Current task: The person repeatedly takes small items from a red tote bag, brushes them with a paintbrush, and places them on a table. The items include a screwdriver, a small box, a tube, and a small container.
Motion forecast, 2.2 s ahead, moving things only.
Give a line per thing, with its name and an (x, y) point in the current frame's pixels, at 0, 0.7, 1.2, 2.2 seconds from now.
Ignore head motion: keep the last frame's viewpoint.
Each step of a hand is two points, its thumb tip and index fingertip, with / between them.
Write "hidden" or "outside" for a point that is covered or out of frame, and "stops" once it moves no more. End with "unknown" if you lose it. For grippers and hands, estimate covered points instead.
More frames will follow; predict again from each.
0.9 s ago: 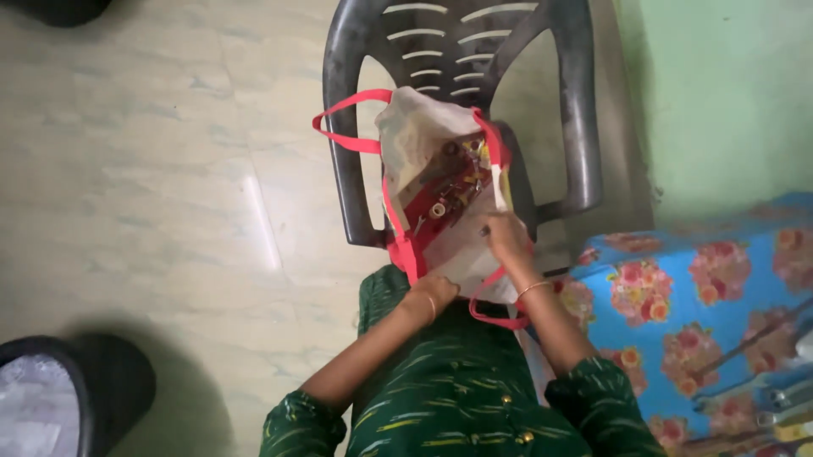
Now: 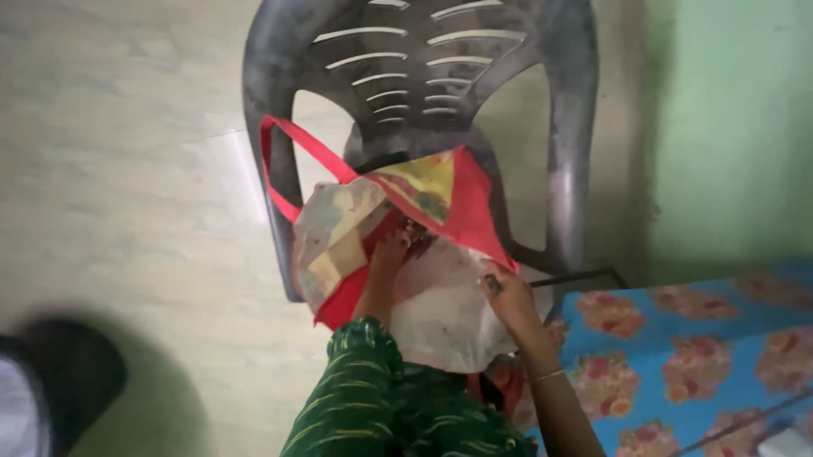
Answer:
paintbrush with black handle: hidden (504, 344) (526, 385) outside
small white tube-shaped container: hidden (416, 235) (431, 287) outside
left hand: (406, 242)/(405, 234) (405, 229)/(418, 221) (407, 265)/(443, 268) outside
right hand: (482, 283)/(484, 262) (492, 355)/(490, 333) (563, 414)/(542, 388) outside

